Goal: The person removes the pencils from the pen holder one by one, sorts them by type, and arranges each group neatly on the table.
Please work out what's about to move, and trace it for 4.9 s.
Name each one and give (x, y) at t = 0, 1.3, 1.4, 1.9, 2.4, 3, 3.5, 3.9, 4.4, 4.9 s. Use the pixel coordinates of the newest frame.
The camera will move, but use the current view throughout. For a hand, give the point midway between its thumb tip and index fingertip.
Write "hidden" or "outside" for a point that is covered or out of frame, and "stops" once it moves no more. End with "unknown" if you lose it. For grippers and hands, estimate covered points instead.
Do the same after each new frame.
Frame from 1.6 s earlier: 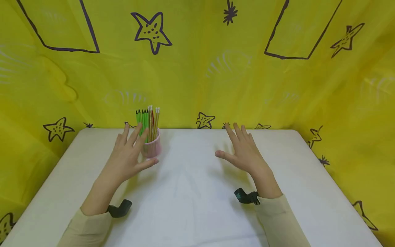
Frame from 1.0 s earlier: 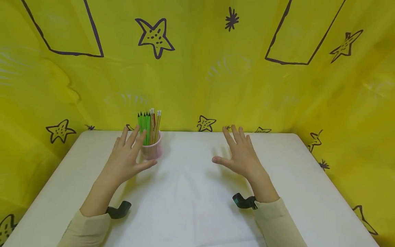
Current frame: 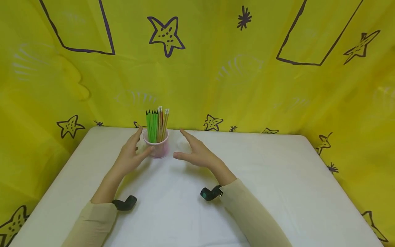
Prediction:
pink pen holder cup: (158, 145) (162, 148) (163, 149) (168, 151) (173, 154) (180, 158) (185, 161) (192, 164) (196, 167) (199, 168)
red pencil: (160, 124) (166, 126) (167, 127) (172, 130) (178, 132) (186, 136) (191, 139) (196, 141) (200, 144) (203, 145)
left hand: (149, 137) (157, 142) (158, 142) (163, 145) (169, 148) (176, 151) (181, 156) (185, 160) (189, 163) (193, 164)
right hand: (179, 141) (172, 143) (173, 144) (179, 146) (184, 149) (192, 152) (197, 154) (202, 156) (207, 158) (212, 155)

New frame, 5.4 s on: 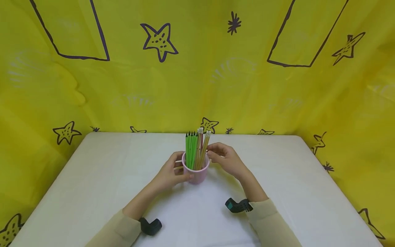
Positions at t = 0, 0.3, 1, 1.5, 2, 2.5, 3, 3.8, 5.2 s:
gold pencil: (204, 150) (203, 151) (216, 146) (233, 135) (231, 140) (226, 145) (222, 153) (219, 162) (218, 171)
right hand: (210, 152) (207, 153) (220, 142) (236, 133) (234, 137) (229, 140) (225, 145) (220, 153) (218, 161)

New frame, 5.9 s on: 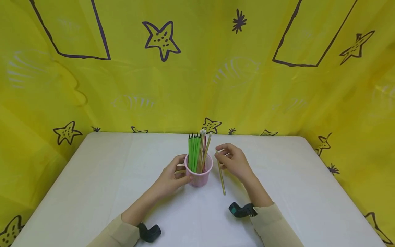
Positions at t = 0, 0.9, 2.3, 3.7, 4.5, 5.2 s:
gold pencil: (206, 152) (206, 152) (210, 154) (217, 151) (225, 146) (232, 144)
right hand: (219, 152) (210, 154) (215, 153) (222, 147) (234, 139) (240, 137)

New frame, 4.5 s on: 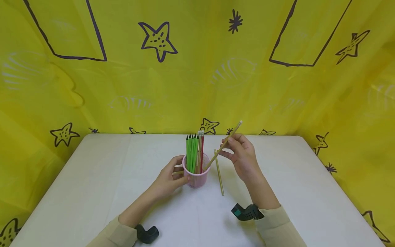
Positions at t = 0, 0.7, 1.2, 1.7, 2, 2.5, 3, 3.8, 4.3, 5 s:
gold pencil: (223, 146) (230, 144) (230, 145) (230, 149) (230, 152) (228, 157) (227, 161) (227, 164) (227, 166) (226, 169)
right hand: (231, 139) (238, 137) (237, 138) (236, 140) (234, 142) (230, 147) (228, 150) (228, 153) (227, 154) (227, 158)

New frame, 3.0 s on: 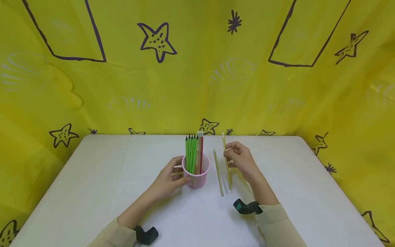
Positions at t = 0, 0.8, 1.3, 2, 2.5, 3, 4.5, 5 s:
gold pencil: (226, 161) (226, 164) (226, 166) (226, 169) (225, 172) (220, 175) stops
right hand: (228, 151) (227, 153) (227, 154) (227, 158) (226, 160) (226, 160) (205, 155) (205, 156)

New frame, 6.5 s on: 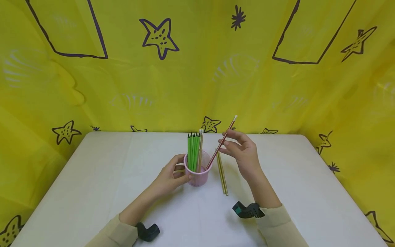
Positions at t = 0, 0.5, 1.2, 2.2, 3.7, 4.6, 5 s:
red pencil: (222, 143) (225, 141) (227, 145) (229, 150) (230, 163) (230, 169) (230, 171)
right hand: (228, 137) (232, 135) (233, 137) (233, 138) (230, 150) (229, 155) (229, 158)

